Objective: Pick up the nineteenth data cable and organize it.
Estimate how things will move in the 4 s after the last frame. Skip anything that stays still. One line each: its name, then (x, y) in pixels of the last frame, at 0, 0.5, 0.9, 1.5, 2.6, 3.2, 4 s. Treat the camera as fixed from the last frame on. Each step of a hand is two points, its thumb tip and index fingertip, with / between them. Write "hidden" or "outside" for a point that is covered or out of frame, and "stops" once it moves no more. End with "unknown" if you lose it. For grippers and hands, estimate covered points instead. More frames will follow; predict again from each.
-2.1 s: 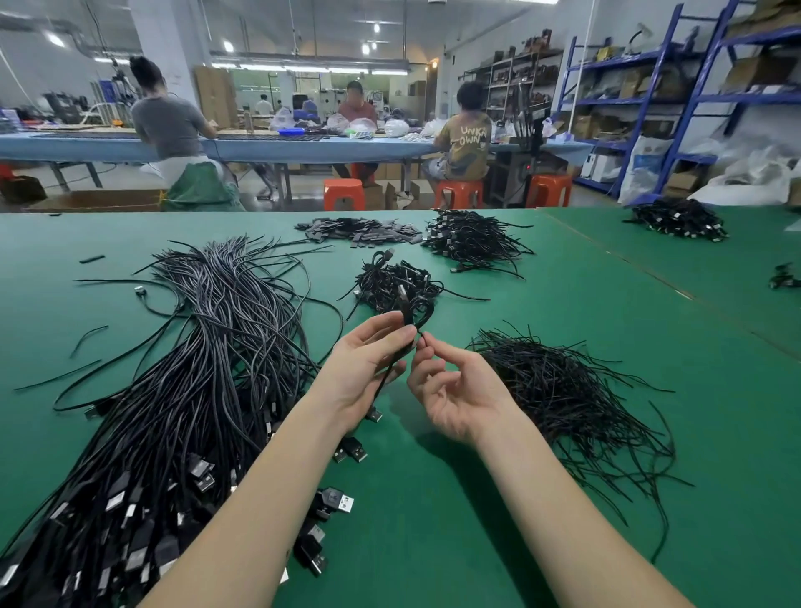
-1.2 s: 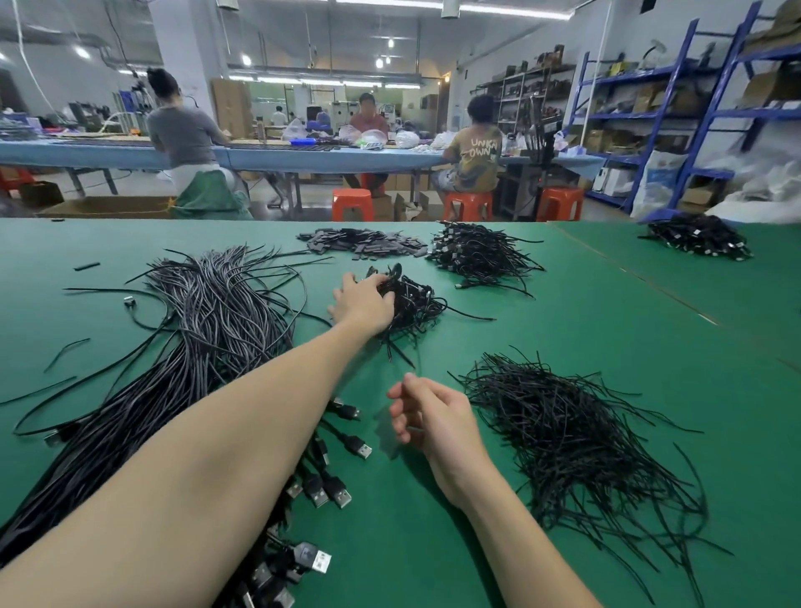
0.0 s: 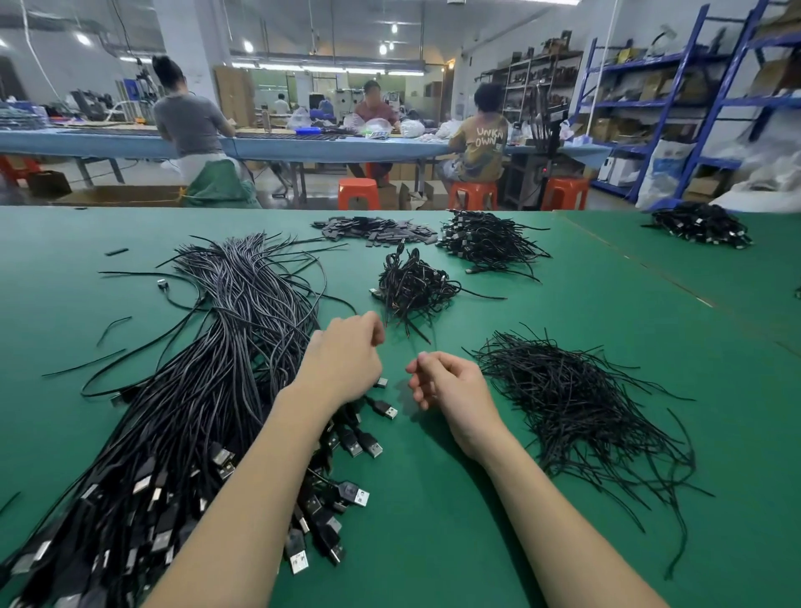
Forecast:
black USB data cable: hidden hidden (310, 345) (405, 369) (462, 356) (483, 321) (456, 368)
left hand: (363, 344)/(379, 338) (347, 367)/(365, 362) (368, 351)/(376, 345) (433, 278)/(445, 313) (387, 251)/(445, 271) (432, 287)/(453, 345) (396, 257)/(450, 272)
right hand: (421, 356)/(408, 375) (422, 358)/(410, 375) (416, 362)/(408, 368) (427, 326)/(418, 343) (464, 370)/(452, 365) (462, 293)/(456, 281) (433, 365)/(429, 401)

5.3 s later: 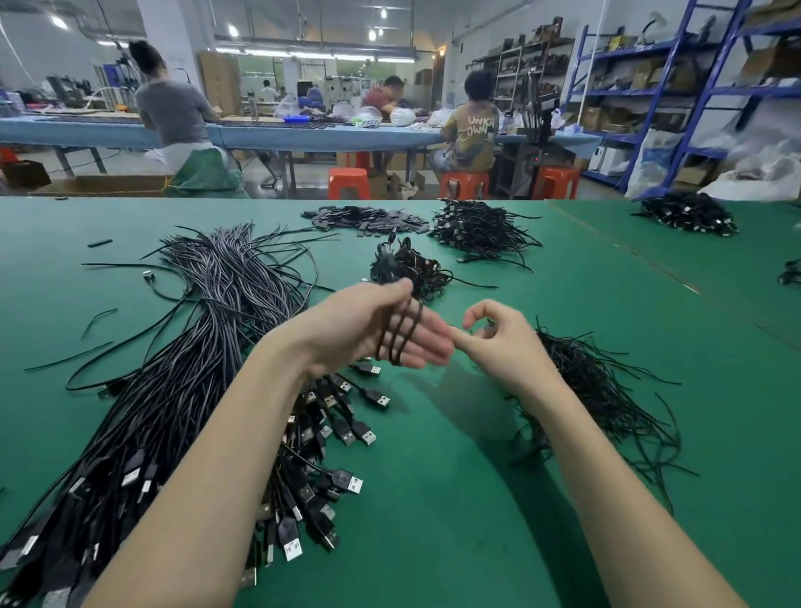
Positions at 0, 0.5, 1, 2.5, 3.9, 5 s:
black USB data cable: (400, 332) (395, 306) (390, 312) (459, 329) (422, 328) (434, 316)
left hand: (410, 280)/(445, 333) (385, 268)/(434, 282) (372, 261)/(376, 284) (455, 325)/(462, 345) (420, 318)/(417, 319) (423, 304)/(423, 319)
right hand: (436, 330)/(464, 331) (414, 364)/(407, 362) (429, 341)/(427, 329) (448, 306)/(456, 317) (479, 330)/(480, 334) (444, 318)/(441, 323)

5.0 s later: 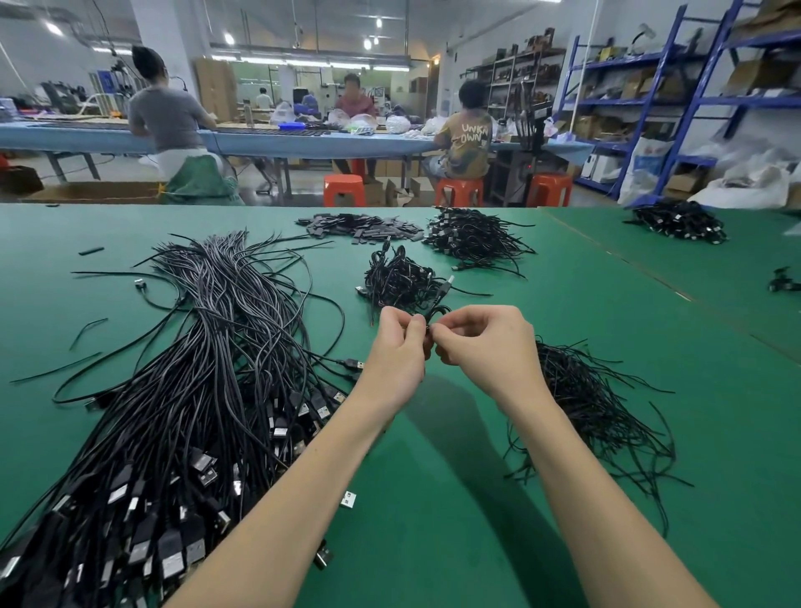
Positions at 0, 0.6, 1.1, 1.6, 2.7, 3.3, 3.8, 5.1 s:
black USB data cable: (428, 326) (428, 332) (461, 360) (431, 339) (418, 330) (428, 328) (414, 326) (408, 330)
black twist tie: (429, 326) (443, 338) (456, 345) (431, 329) (425, 313) (436, 319) (428, 320) (418, 327)
left hand: (417, 314)/(417, 329) (425, 318)/(416, 332) (460, 357)/(450, 366) (434, 337)/(425, 343) (421, 319)/(415, 310) (438, 329)/(429, 316) (430, 320)/(413, 316) (423, 325)/(416, 321)
right hand: (438, 328)/(435, 334) (443, 348)/(446, 355) (455, 345)/(458, 345) (430, 324)/(434, 327) (434, 311)/(440, 320) (440, 314)/(440, 331) (455, 317)/(443, 304) (419, 326)/(422, 341)

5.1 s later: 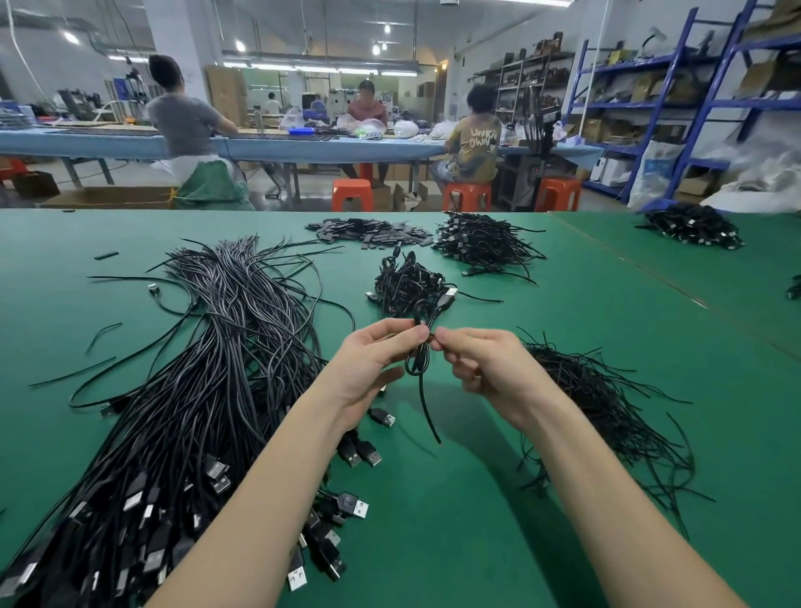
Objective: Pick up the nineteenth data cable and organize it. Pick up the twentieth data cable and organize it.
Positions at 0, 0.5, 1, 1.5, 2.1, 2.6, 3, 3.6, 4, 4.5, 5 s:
black USB data cable: (422, 338) (415, 356) (421, 345) (373, 291) (408, 290) (410, 285) (410, 285) (410, 285) (410, 285) hidden hidden
black USB data cable: hidden hidden hidden hidden hidden hidden hidden (325, 356) (402, 341) (414, 337) (456, 386)
left hand: (436, 333)/(428, 329) (428, 343)/(427, 346) (430, 337)/(422, 334) (363, 286)/(364, 290) (408, 294)/(401, 292) (409, 331)/(410, 336) (394, 316)/(409, 345) (378, 311)/(396, 347) (417, 305)/(441, 365) (400, 270)/(426, 300) (360, 266)/(402, 264)
right hand: (431, 334)/(435, 348) (426, 352)/(433, 346) (434, 338)/(431, 353) (453, 344)/(422, 372) (432, 347)/(407, 383) (433, 350)/(415, 390) (388, 375)/(391, 371) (388, 372)/(385, 378) (456, 305)/(450, 335) (440, 314)/(399, 355) (452, 398)/(440, 413)

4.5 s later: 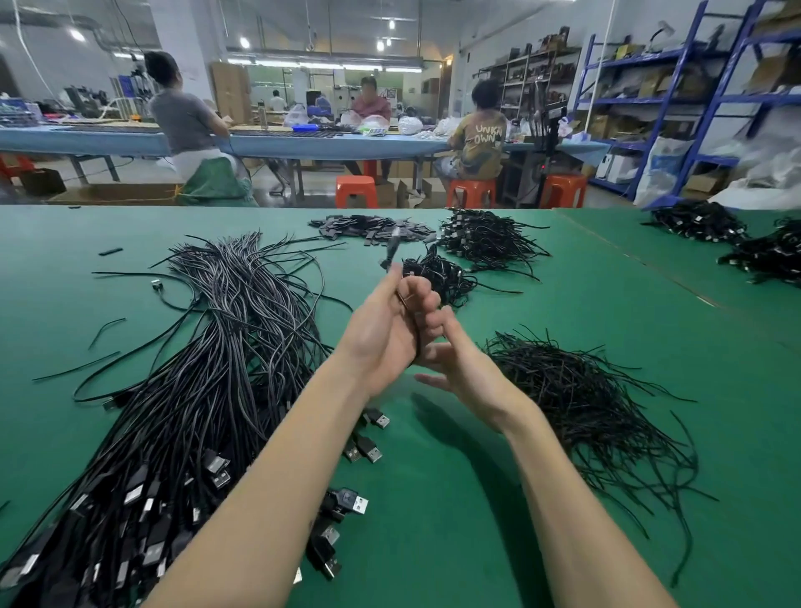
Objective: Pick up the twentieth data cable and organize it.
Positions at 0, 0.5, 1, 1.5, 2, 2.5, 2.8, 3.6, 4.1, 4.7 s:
black USB data cable: (414, 332) (457, 382) (472, 354) (413, 329) (398, 314) (407, 347) (418, 351) (406, 327) (433, 320) (435, 328)
left hand: (401, 265)/(427, 295) (360, 261)/(402, 259) (421, 284)/(460, 322) (407, 270)/(459, 301) (372, 261)/(423, 276) (417, 294)/(461, 335) (424, 303)/(452, 339) (404, 284)/(402, 303) (434, 285)/(429, 325) (434, 316)/(456, 328)
right hand: (442, 309)/(399, 351) (452, 394)/(440, 409) (434, 310)/(425, 312) (440, 361)/(452, 373) (424, 372)/(423, 367) (458, 341)/(467, 336) (440, 321)/(425, 311) (443, 340)/(438, 338) (447, 307)/(447, 305) (445, 305)/(444, 301)

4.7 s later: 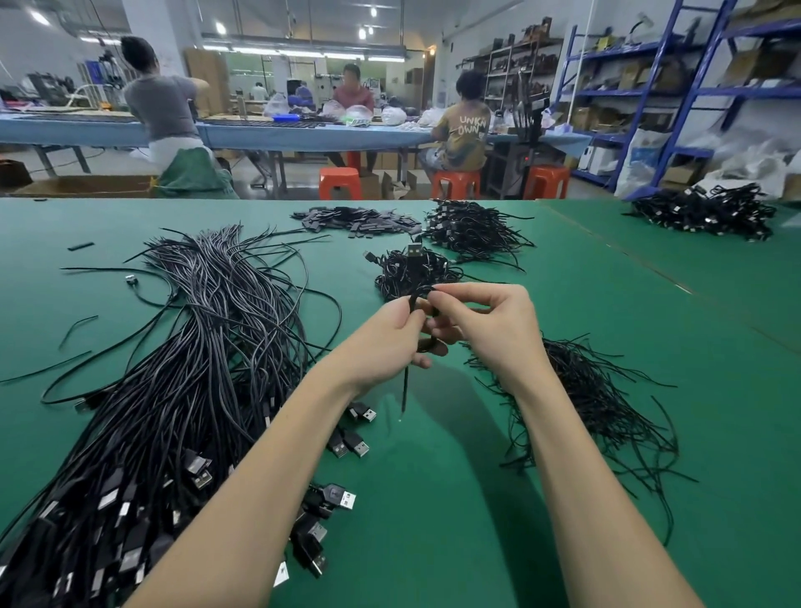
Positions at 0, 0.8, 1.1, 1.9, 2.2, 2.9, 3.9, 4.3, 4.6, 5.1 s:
black USB data cable: (422, 320) (413, 319) (411, 322) (412, 325) (421, 322) (418, 320) (440, 337) (428, 336) (410, 328) (410, 328)
black twist tie: hidden hidden hidden (448, 304) (423, 310) (423, 316) (439, 329) (426, 325) (417, 319) (420, 313)
left hand: (421, 308)/(443, 320) (407, 315)/(405, 322) (404, 318)/(401, 323) (409, 321)/(404, 326) (417, 321)/(415, 323) (406, 308)/(406, 319) (440, 335)/(435, 347) (433, 333)/(422, 327) (417, 329)/(419, 324) (422, 310)/(425, 309)
right hand: (432, 296)/(431, 292) (480, 363)/(484, 357) (494, 390)/(492, 375) (453, 303)/(453, 300) (438, 309)/(430, 307) (431, 312)/(432, 312) (442, 326)/(441, 329) (427, 318)/(426, 323) (420, 323)/(419, 324) (428, 310)/(428, 313)

